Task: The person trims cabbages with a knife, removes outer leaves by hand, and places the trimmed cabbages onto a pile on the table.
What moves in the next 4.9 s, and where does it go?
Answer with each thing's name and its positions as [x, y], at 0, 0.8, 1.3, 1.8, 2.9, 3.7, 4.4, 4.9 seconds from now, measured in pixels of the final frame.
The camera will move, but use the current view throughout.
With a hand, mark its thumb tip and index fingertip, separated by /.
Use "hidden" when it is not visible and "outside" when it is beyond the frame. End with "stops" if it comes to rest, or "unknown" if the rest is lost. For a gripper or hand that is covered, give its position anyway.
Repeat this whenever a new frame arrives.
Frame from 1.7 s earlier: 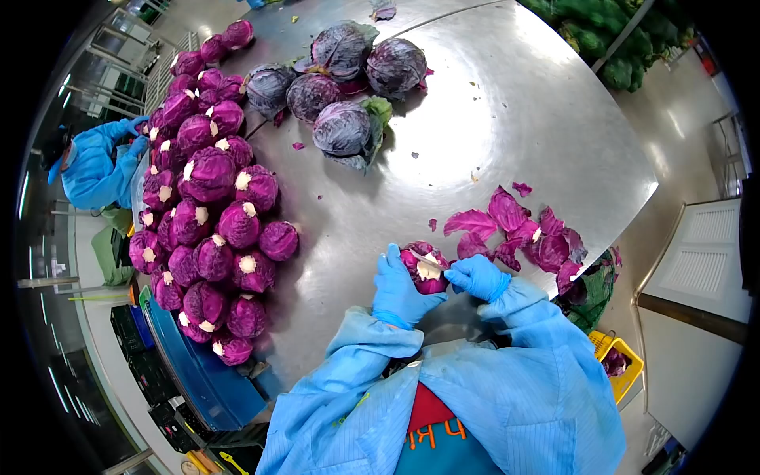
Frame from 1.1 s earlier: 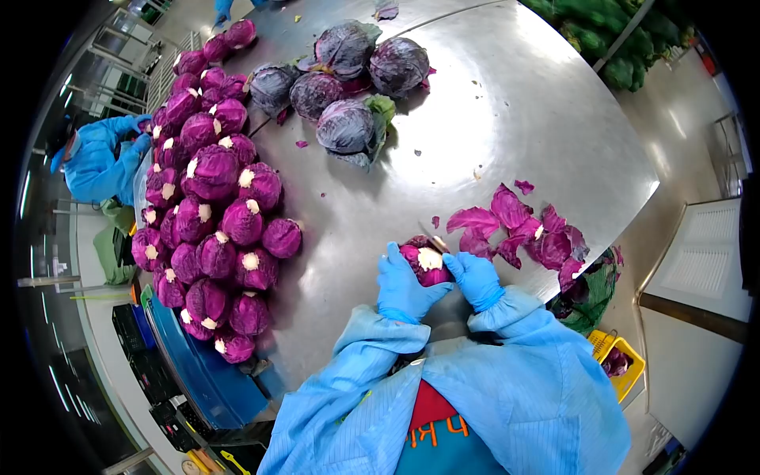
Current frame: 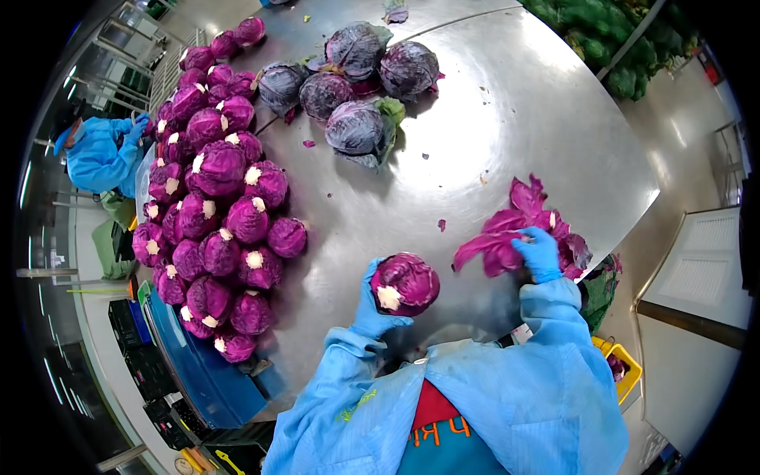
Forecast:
peeled red cabbage: [405, 284] [460, 275] [463, 272] [464, 271] [403, 283] [389, 276] [403, 264] [409, 257]
curved knife: [456, 235] [481, 245] [462, 234] [484, 237] hidden hidden [409, 238] [452, 240]
left hand: [410, 320]/[379, 261] [465, 303]/[448, 247] [468, 301]/[450, 244] [468, 296]/[452, 239] [402, 297]/[374, 260] [374, 278]/[370, 265] [410, 290]/[394, 235] [420, 288]/[392, 232]
right hand: [513, 242]/[518, 232] [468, 267]/[478, 267] [481, 255]/[488, 250] [472, 256]/[479, 250] [492, 244]/[496, 228] [506, 242]/[512, 247] [415, 267]/[413, 247] [434, 262]/[436, 244]

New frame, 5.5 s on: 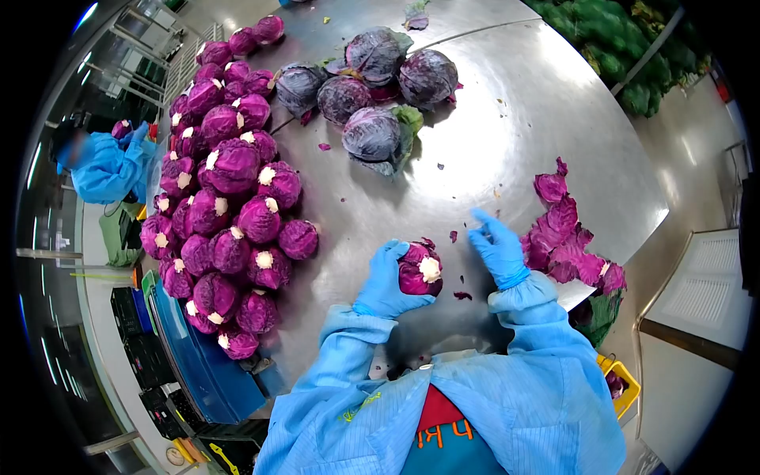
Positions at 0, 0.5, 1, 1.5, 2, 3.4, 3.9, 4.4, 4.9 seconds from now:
peeled red cabbage: [419, 270] [430, 271] [421, 271] [425, 265] [425, 282] [435, 279] [431, 280] [445, 282] [445, 294]
curved knife: [451, 249] [442, 247] [439, 262] [437, 276] [456, 241] [438, 268] [462, 256] [471, 247] [481, 238]
left hand: [431, 299]/[405, 245] [439, 295]/[420, 240] [436, 302]/[407, 244] [446, 290]/[407, 242] [444, 308]/[405, 261] [457, 299]/[413, 260] [459, 297]/[417, 261] [467, 303]/[414, 266] [461, 311]/[439, 267]
right hand: [467, 235]/[471, 217] [435, 265]/[437, 256] [463, 281]/[472, 289] [444, 288]/[459, 290] [463, 250]/[464, 271] [450, 272]/[468, 296] [450, 272]/[469, 276] [457, 251]/[467, 247] [476, 259]/[482, 256]

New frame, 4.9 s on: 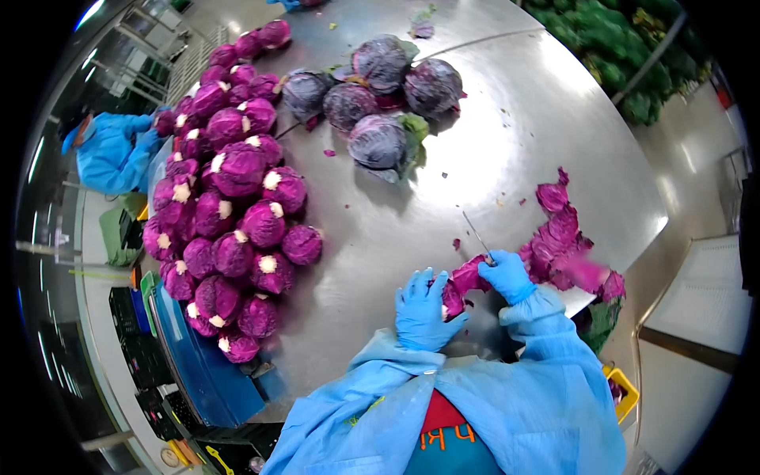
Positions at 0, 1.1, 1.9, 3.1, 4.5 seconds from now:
peeled red cabbage: [449, 300] [460, 303] [487, 290] [451, 315] [402, 303]
curved knife: [483, 246] [468, 275] [479, 265] [472, 232] hidden
left hand: [464, 317]/[443, 274] [470, 323]/[449, 275] [469, 326]/[452, 283] [451, 339]/[456, 288] [394, 298]/[379, 282]
right hand: [479, 266]/[485, 264] [461, 297]/[470, 284] [473, 282]/[473, 278] [470, 257]/[475, 246] [489, 298]/[489, 288]

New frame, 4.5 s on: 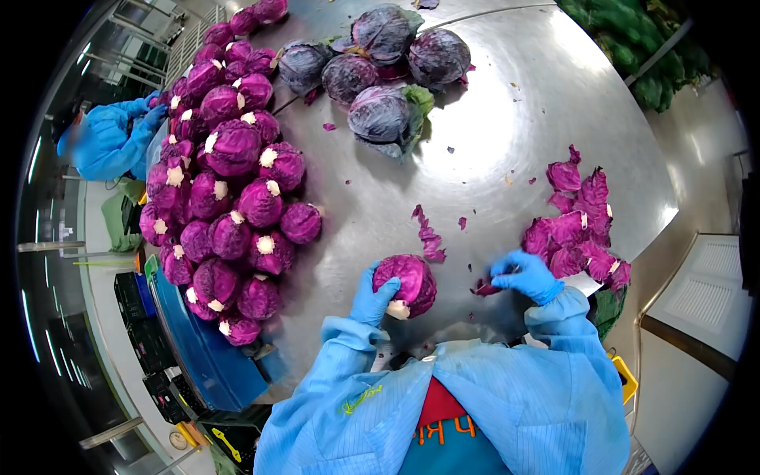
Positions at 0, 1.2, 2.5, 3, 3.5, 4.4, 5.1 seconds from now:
peeled red cabbage: [405, 285] [437, 283] [450, 265] [441, 274] [435, 266] [433, 261] [436, 275]
curved knife: hidden hidden [456, 237] [452, 279] [448, 265] [444, 250] [427, 237]
pile of loose cabbage leaves: [576, 232] [579, 314] stops
left hand: [397, 280]/[381, 262] [434, 311]/[433, 254] [464, 287]/[427, 235] [456, 298]/[418, 248] [455, 290]/[408, 245] [456, 282]/[405, 242] [453, 294]/[415, 248]
right hand: [495, 282]/[495, 272] [606, 297]/[622, 282] [463, 255]/[473, 260] [460, 291]/[469, 298] [455, 270]/[460, 292] [450, 264]/[463, 271] [444, 271]/[449, 262]

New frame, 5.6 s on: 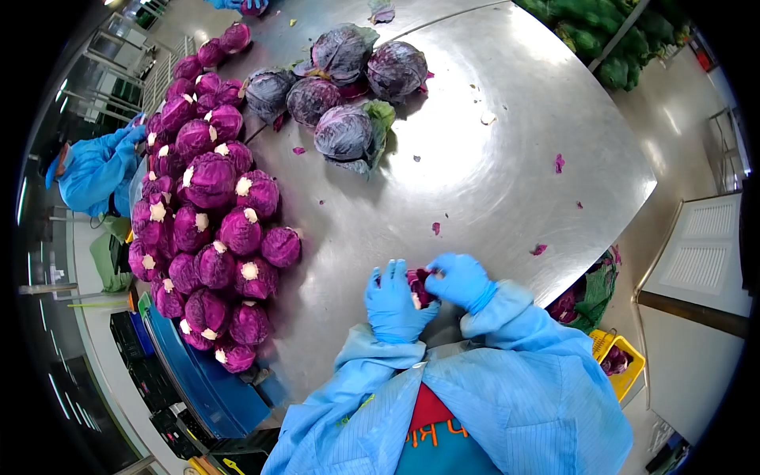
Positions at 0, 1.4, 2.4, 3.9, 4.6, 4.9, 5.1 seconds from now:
peeled red cabbage: [417, 289] [371, 309] [382, 301] [397, 313] [398, 310] [381, 319] [365, 318]
curved knife: hidden [471, 207] [384, 290] [471, 189] [402, 300] [437, 241] [456, 228]
left hand: [432, 301]/[404, 265] [371, 315]/[346, 281] [382, 306]/[376, 272] [401, 336]/[389, 280] [399, 332]/[390, 281] [385, 344]/[372, 290] [365, 340]/[350, 293]
right hand: [427, 277]/[434, 272] [467, 228]/[473, 209] [400, 277]/[387, 267] [469, 210]/[472, 195] [414, 297]/[408, 289] [431, 260]/[431, 256] [446, 250]/[446, 248]

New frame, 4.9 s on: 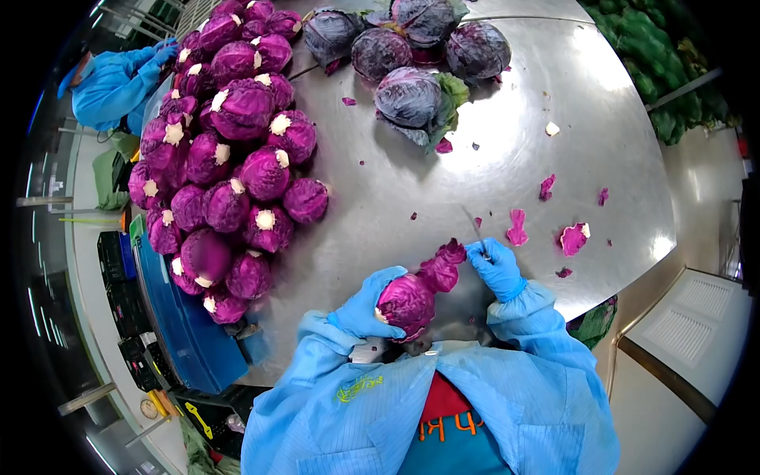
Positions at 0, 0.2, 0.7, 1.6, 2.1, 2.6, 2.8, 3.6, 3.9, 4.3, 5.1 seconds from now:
peeled red cabbage: [405, 306] [388, 301] [393, 283] [399, 270] [395, 267] [381, 280] [385, 293] [403, 302] [403, 300] [405, 295] [397, 282]
curved knife: [480, 239] [500, 231] [495, 244] [485, 272] [485, 228] [553, 224] [507, 242] [447, 244] [475, 236] [478, 247] [470, 262]
torn purple cabbage leaf: [443, 266] [453, 264] [564, 230] [571, 237] stops
torn purple cabbage leaf: hidden hidden hidden [448, 295] [536, 274] [572, 290] stops
left hand: [403, 334]/[402, 273] [384, 326]/[376, 270] [399, 290]/[380, 262] [403, 265]/[385, 249] [382, 256]/[384, 243] [362, 257]/[408, 254] [368, 264]/[413, 266] [372, 276]/[425, 275] [368, 272]/[427, 271] [374, 272]/[424, 266] [361, 281]/[401, 242]
right hand: [468, 257]/[469, 252] [485, 249]/[484, 248] [550, 243]/[556, 229] [479, 306]/[473, 293] [474, 249]/[475, 228] [542, 249]/[546, 234] [494, 264]/[496, 246] [435, 264]/[425, 254] [462, 254]/[446, 246] [457, 271]/[452, 252] [442, 302]/[450, 249]

